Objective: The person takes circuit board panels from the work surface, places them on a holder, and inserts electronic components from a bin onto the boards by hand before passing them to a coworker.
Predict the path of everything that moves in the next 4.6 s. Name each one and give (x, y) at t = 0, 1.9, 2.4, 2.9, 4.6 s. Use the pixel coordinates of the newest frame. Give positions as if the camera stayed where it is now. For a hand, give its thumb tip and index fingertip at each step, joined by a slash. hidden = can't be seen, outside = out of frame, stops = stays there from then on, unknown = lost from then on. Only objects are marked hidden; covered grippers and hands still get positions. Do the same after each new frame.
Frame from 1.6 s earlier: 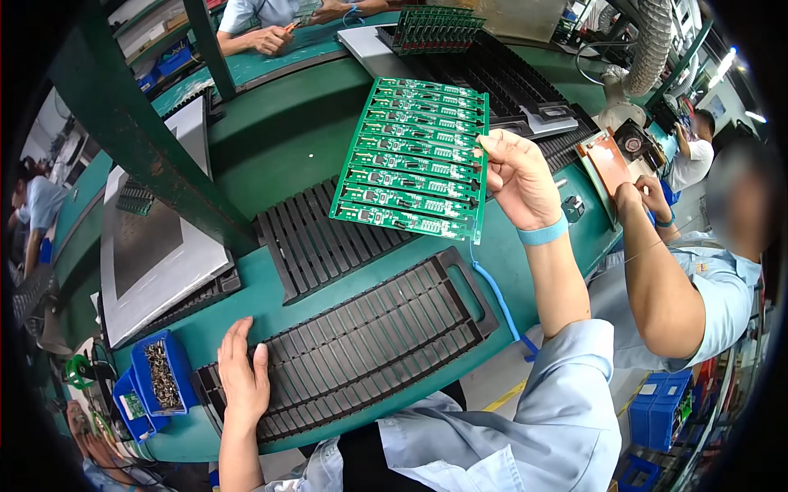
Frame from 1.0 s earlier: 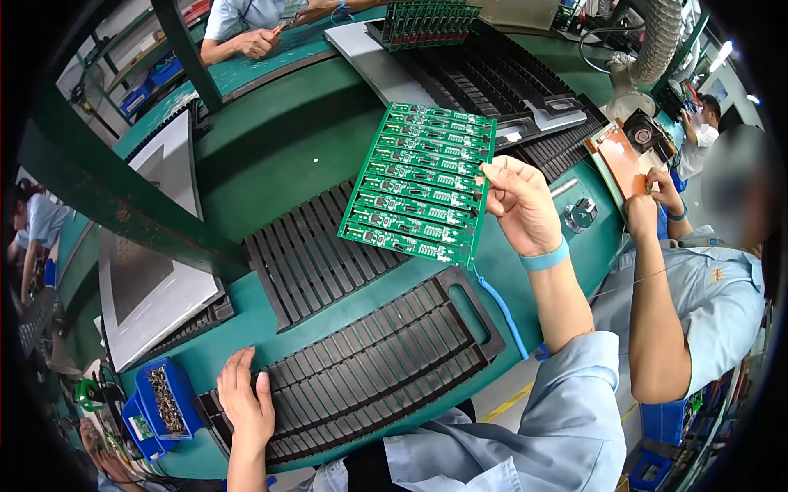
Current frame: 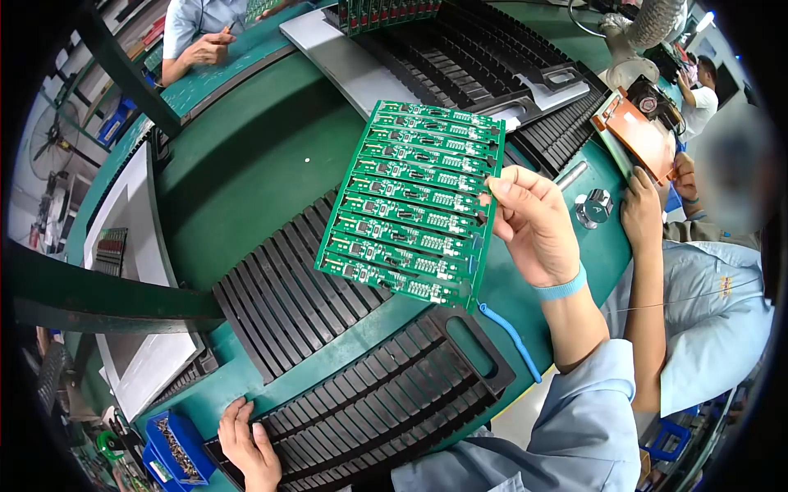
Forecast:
green circuit board panel: (412, 200) (522, 33) (521, 23) (522, 31) (518, 18)
right hand: (500, 184)/(492, 188) (562, 22)/(565, 24) (559, 9)/(558, 14) (563, 15)/(562, 22) outside

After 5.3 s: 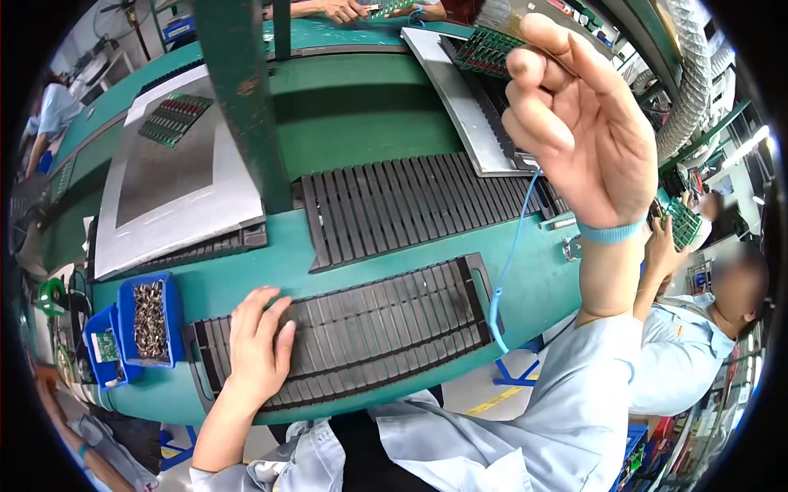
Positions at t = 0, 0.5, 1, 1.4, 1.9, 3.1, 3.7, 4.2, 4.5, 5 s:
green circuit board panel: (175, 119) (175, 119) (175, 119) (175, 119) (175, 119) (162, 132) (137, 220) (302, 312) (332, 333) (336, 358)
left hand: (286, 326)/(284, 300) (246, 401)/(239, 383) (189, 382)/(181, 374) (112, 346)/(117, 350) (115, 328)/(119, 335) (153, 146)/(148, 146) (75, 294)/(81, 267) (207, 350)/(225, 324) (239, 349)/(260, 332) (292, 409)/(281, 366)
right hand: (580, 38)/(498, 10) (391, 305)/(368, 276) (344, 291)/(332, 291) (349, 292)/(346, 290) (349, 297)/(346, 294) (345, 302)/(345, 299) (357, 296)/(352, 292) (594, 273)/(589, 261) (482, 336)/(470, 301) (348, 316)/(331, 305)

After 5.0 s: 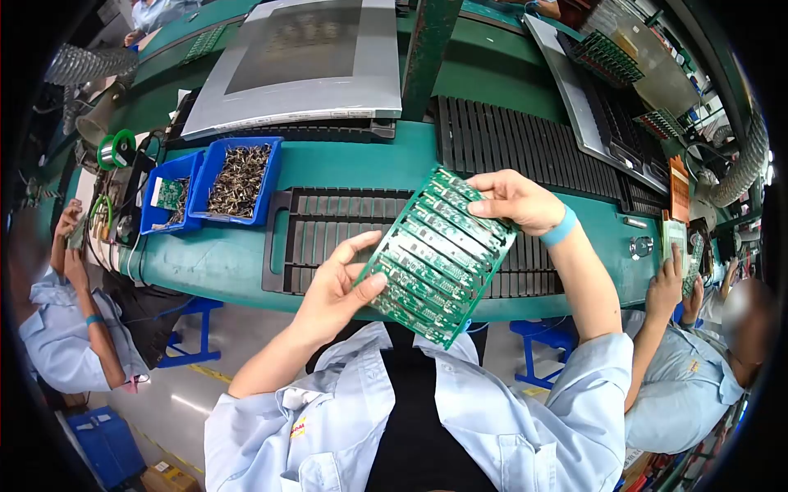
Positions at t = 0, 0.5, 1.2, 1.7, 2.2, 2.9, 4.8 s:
handful of small electronic components: hidden hidden hidden hidden (239, 183) (232, 173) (229, 167)
left hand: (388, 284)/(385, 243) (395, 312)/(396, 265) (401, 314)/(413, 274) (388, 295)/(391, 258) (244, 191)/(247, 172) (237, 171)/(242, 165) (231, 160)/(236, 161)
right hand: (473, 206)/(454, 196) (439, 193)/(436, 175) (650, 307)/(652, 278) (474, 256)/(476, 234) stops

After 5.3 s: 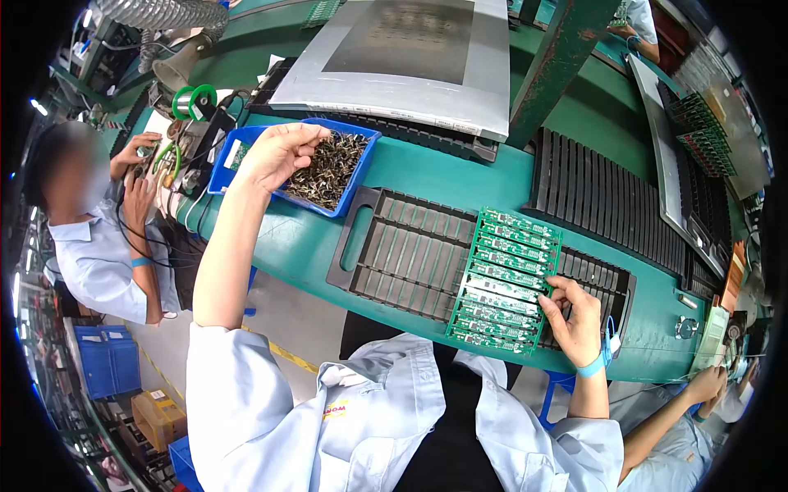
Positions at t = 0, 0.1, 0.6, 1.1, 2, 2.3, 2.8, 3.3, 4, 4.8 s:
handful of small electronic components: (313, 146) (312, 145) (304, 141) (297, 139) (486, 195) (483, 200) (475, 201) (481, 202) (476, 200) (474, 203)
left hand: (316, 126)/(324, 129) (315, 128)/(323, 132) (309, 123)/(317, 128) (300, 124)/(306, 128) (494, 181)/(503, 174) (490, 177)/(501, 177) (484, 164)/(499, 184) (488, 168)/(504, 188) (485, 173)/(499, 175) (482, 176)/(494, 173)
right hand: (543, 302)/(549, 283) (543, 304)/(549, 284) (568, 294)/(576, 274) (571, 281)/(575, 260) (548, 216)/(546, 207) (531, 223)/(530, 221) (530, 224)/(530, 223) (521, 224)/(521, 222) (527, 222)/(528, 218) (527, 222)/(531, 224)

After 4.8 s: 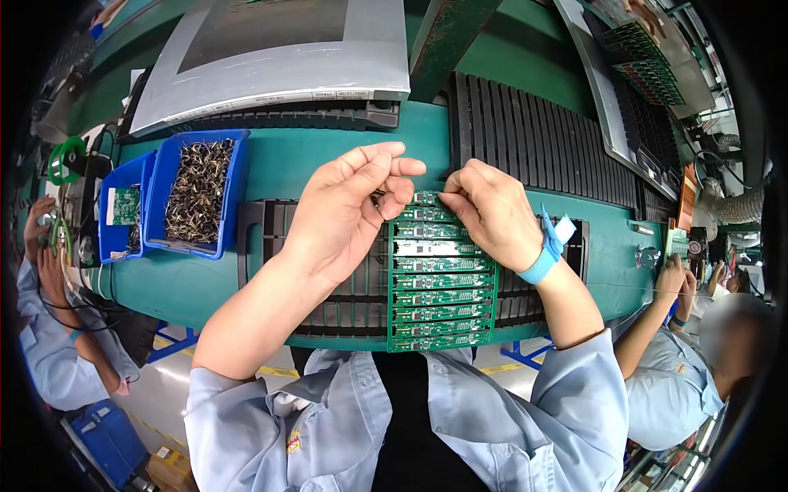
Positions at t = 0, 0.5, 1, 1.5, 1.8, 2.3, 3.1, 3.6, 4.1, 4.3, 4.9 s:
handful of small electronic components: (378, 194) (371, 206) (358, 227) (355, 241) (371, 262) (361, 231) (363, 232) (361, 232) (356, 228) (356, 228) (342, 228)
left hand: (382, 159)/(398, 148) (373, 163)/(392, 159) (359, 190)/(372, 185) (370, 196)/(381, 197) (401, 235)/(413, 233) (368, 199)/(383, 180) (372, 207)/(385, 186) (362, 195)/(381, 183) (354, 192)/(376, 181) (358, 193)/(376, 177) (332, 198)/(353, 183)
right hand: (452, 196)/(459, 197) (453, 198)/(455, 199) (450, 199)/(457, 199) (450, 205)/(448, 197) (419, 232)/(417, 226) (457, 214)/(460, 213) (456, 210)/(456, 211) (458, 216)/(455, 213) (453, 214)/(456, 213) (451, 214)/(455, 211) (455, 234)/(454, 222)

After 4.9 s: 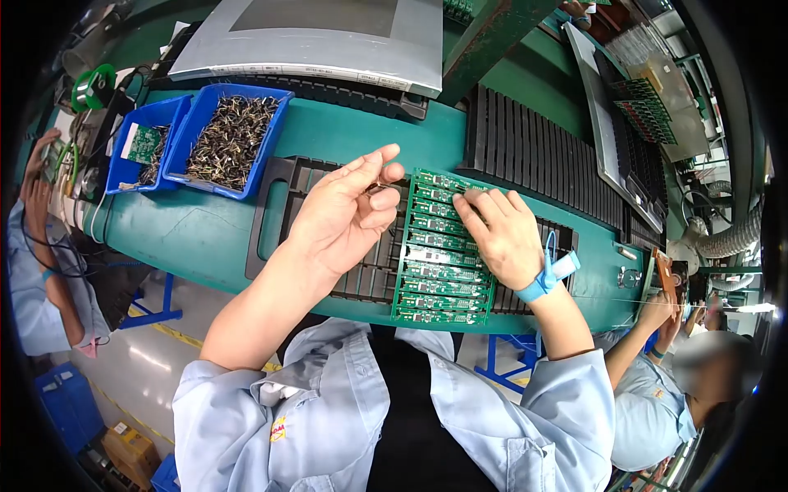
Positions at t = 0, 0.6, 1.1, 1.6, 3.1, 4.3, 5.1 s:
handful of small electronic components: (374, 188) (308, 211) (330, 238) (378, 233) (373, 224) (374, 222) (393, 216)
left hand: (372, 158)/(391, 151) (308, 177)/(330, 162) (338, 197)/(360, 189) (420, 230)/(425, 233) (369, 187)/(390, 185) (375, 190)/(395, 190) (390, 198)/(397, 199)
right hand: (466, 217)/(467, 205) (386, 240)/(389, 234) (393, 219)/(391, 217) (436, 229)/(429, 217) (461, 211)/(467, 207) (462, 210)/(466, 207) (463, 216)/(464, 215)

